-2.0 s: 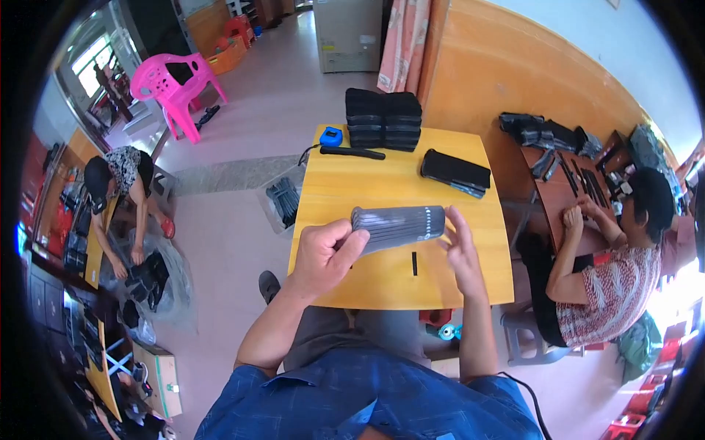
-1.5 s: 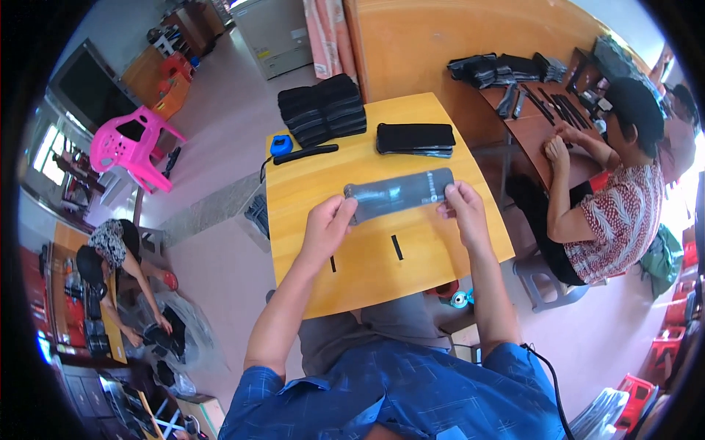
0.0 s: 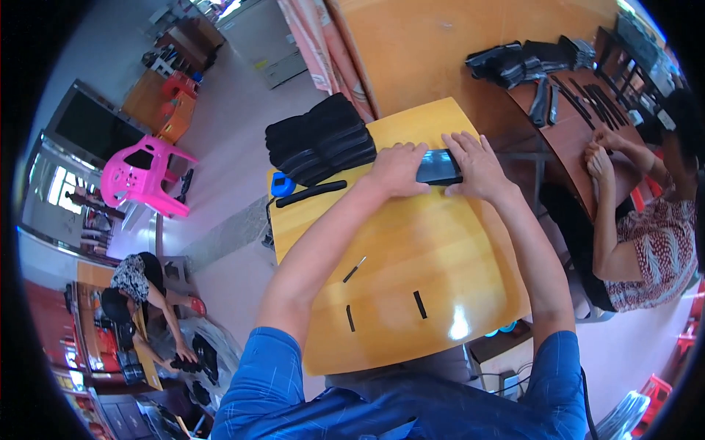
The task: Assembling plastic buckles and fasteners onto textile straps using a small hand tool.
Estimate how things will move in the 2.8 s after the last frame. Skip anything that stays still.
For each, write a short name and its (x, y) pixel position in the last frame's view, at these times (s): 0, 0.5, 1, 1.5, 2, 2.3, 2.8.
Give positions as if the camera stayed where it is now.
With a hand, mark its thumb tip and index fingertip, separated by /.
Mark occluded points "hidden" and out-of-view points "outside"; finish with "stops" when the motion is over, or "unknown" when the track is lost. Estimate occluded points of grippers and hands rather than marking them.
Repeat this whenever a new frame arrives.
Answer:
gray glossy sheet of straps: (437, 165) (433, 166) (431, 168) (430, 174) (429, 174) stops
narrow bundle of black straps: (312, 191) (312, 191) (312, 191) (312, 191) (312, 191) (312, 191) (328, 202)
left hand: (425, 188)/(420, 155) (420, 192)/(424, 157) (421, 198)/(426, 157) (432, 203)/(431, 154) (434, 194)/(421, 143) (335, 194)/(332, 177) (322, 211)/(324, 200)
right hand: (450, 187)/(449, 134) (455, 185)/(453, 156) (458, 183)/(446, 151) (440, 202)/(442, 149) (447, 201)/(441, 146) (441, 185)/(436, 112) (403, 236)/(397, 200)

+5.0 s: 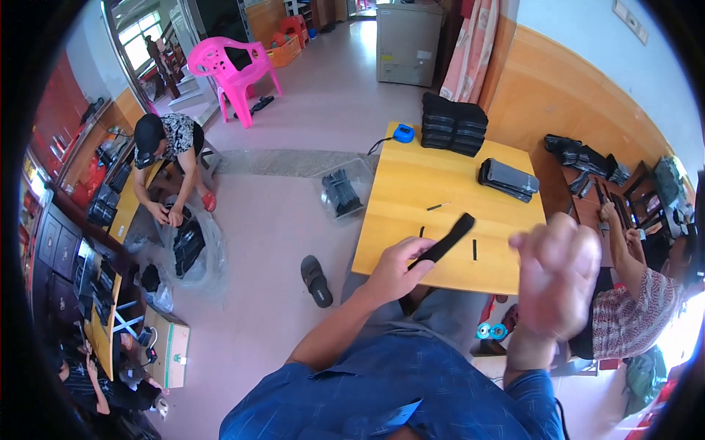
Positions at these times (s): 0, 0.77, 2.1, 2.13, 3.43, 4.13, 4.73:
narrow bundle of black straps: (441, 246) (486, 255) (467, 257) (465, 258) (448, 270) stops
small thin pick tool: (437, 207) (437, 207) (447, 280) (442, 282) (420, 268) stops
left hand: (430, 264)/(435, 246) (434, 265)/(436, 255) (442, 288)/(448, 286) (435, 290)/(441, 288) (416, 272)/(414, 273) stops
right hand: (552, 265)/(548, 270) (483, 258)/(478, 254) (462, 259)/(471, 254) (460, 261)/(470, 255) (434, 270)/(434, 264) stops

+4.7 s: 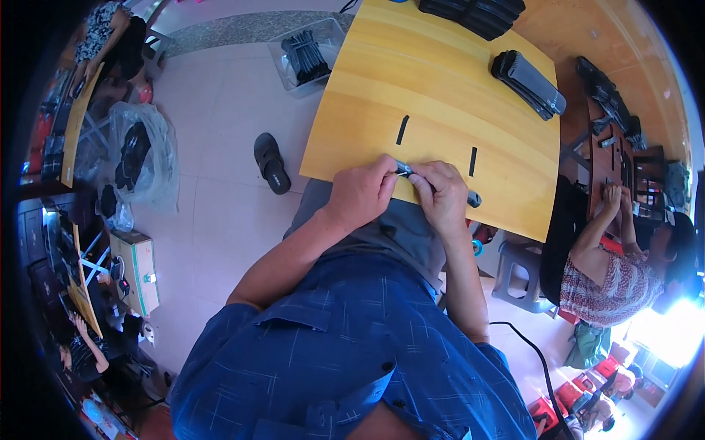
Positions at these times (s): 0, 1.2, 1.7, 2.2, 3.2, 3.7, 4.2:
narrow bundle of black straps: (433, 181) (431, 185) (430, 183) (430, 183) (431, 183) (430, 182) (464, 169)
left hand: (392, 176)/(391, 172) (389, 178)/(390, 161) (387, 175)/(388, 160) (384, 176)/(389, 161) (381, 173)/(388, 160) (381, 165)/(389, 161) (391, 175)/(406, 167)
right hand: (414, 177)/(415, 169) (412, 182)/(412, 174) (413, 179)/(413, 173) (414, 180)/(413, 173) (413, 179)/(412, 173) (415, 178)/(414, 171) (405, 181)/(401, 176)

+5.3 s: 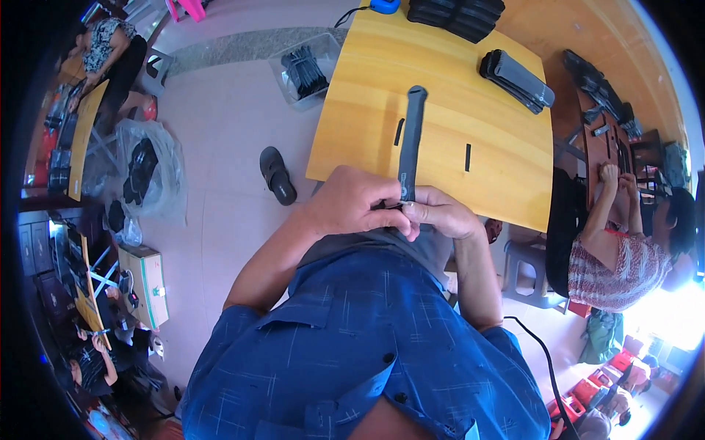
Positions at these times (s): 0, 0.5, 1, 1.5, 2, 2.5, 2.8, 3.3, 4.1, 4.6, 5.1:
narrow bundle of black straps: (411, 145) (381, 203) (432, 230) (505, 204) (502, 211) (476, 201) (453, 188) (418, 182) (416, 188) stops
small thin pick tool: (390, 205) (271, 119) (182, 69) (362, 31) (372, 60) (389, 130) (402, 196) (392, 191) (377, 183) stops
single black strap with eyelet: hidden (318, 155) (226, 67) (409, 38) (421, 72) (420, 66) stops
left hand: (405, 220)/(384, 202) (278, 128)/(262, 129) (185, 75)/(175, 85) (382, 43)/(363, 44) (385, 70)/(369, 75) (389, 122)/(387, 104) (409, 204)/(426, 176) (376, 183)/(378, 169) (375, 187)/(371, 185) stops
right hand: (404, 200)/(393, 211) (424, 248)/(423, 260) (454, 273)/(456, 278) (485, 249)/(455, 244) (480, 231)/(466, 213) (446, 205)/(446, 193) (416, 193)/(416, 182) (404, 181)/(410, 168) (397, 186)/(399, 177) (394, 188)/(398, 179) unknown

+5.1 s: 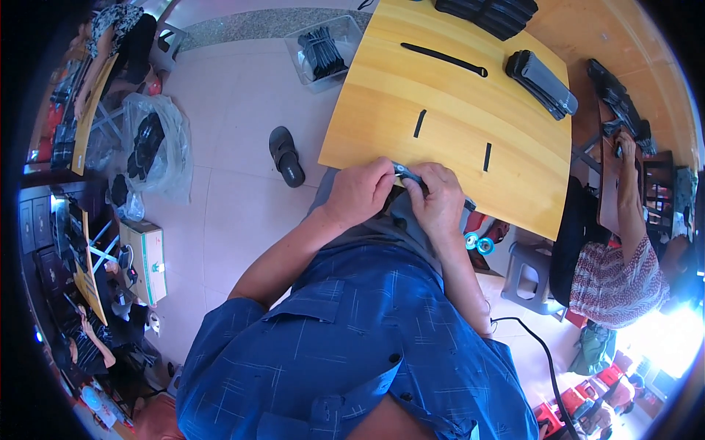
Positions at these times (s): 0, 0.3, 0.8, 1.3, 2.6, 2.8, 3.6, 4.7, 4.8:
narrow bundle of black straps: (432, 186) (432, 186) (431, 185) (431, 186) (458, 181) (471, 180) (473, 174) (471, 183) (471, 184)
small thin pick tool: (394, 175) (395, 175) hidden hidden hidden hidden (404, 187) stops
left hand: (391, 176)/(387, 176) (392, 176)/(387, 176) (388, 174)/(388, 154) (388, 173)/(389, 157) (393, 172)/(403, 164) (399, 180)/(411, 174) (398, 186)/(411, 181) (399, 195)/(409, 181) (401, 196)/(410, 179)

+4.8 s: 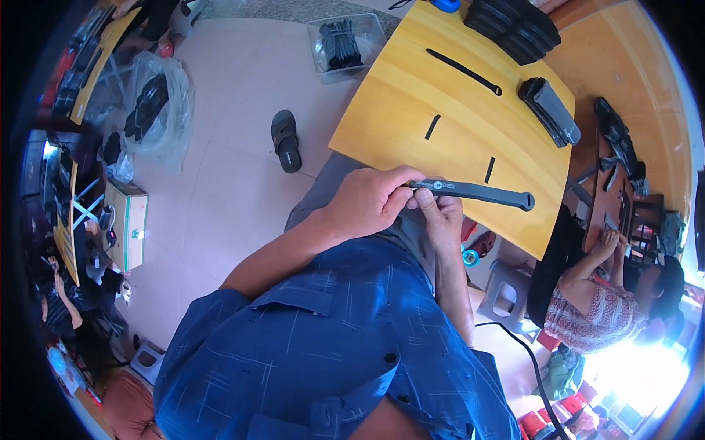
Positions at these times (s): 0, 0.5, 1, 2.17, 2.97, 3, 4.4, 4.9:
narrow bundle of black straps: (474, 191) (479, 209) (478, 231) (478, 215) (469, 180) (469, 181) (407, 213) (509, 224)
small thin pick tool: (408, 186) (417, 189) (418, 190) (410, 187) (399, 203) (399, 204) (340, 109) outside
single black strap with eyelet: hidden hidden hidden hidden hidden hidden (371, 158) outside
left hand: (405, 192)/(417, 177) (416, 193)/(426, 176) (417, 191)/(428, 180) (410, 190)/(428, 181) (409, 214)/(408, 204) (409, 217)/(405, 204) (340, 115)/(326, 110) outside
right hand: (418, 189)/(415, 185) (422, 195)/(423, 182) (424, 196)/(430, 183) (424, 194)/(429, 180) (425, 212)/(418, 209) (426, 213)/(418, 210) (428, 281)/(423, 284) (467, 264)/(452, 255)

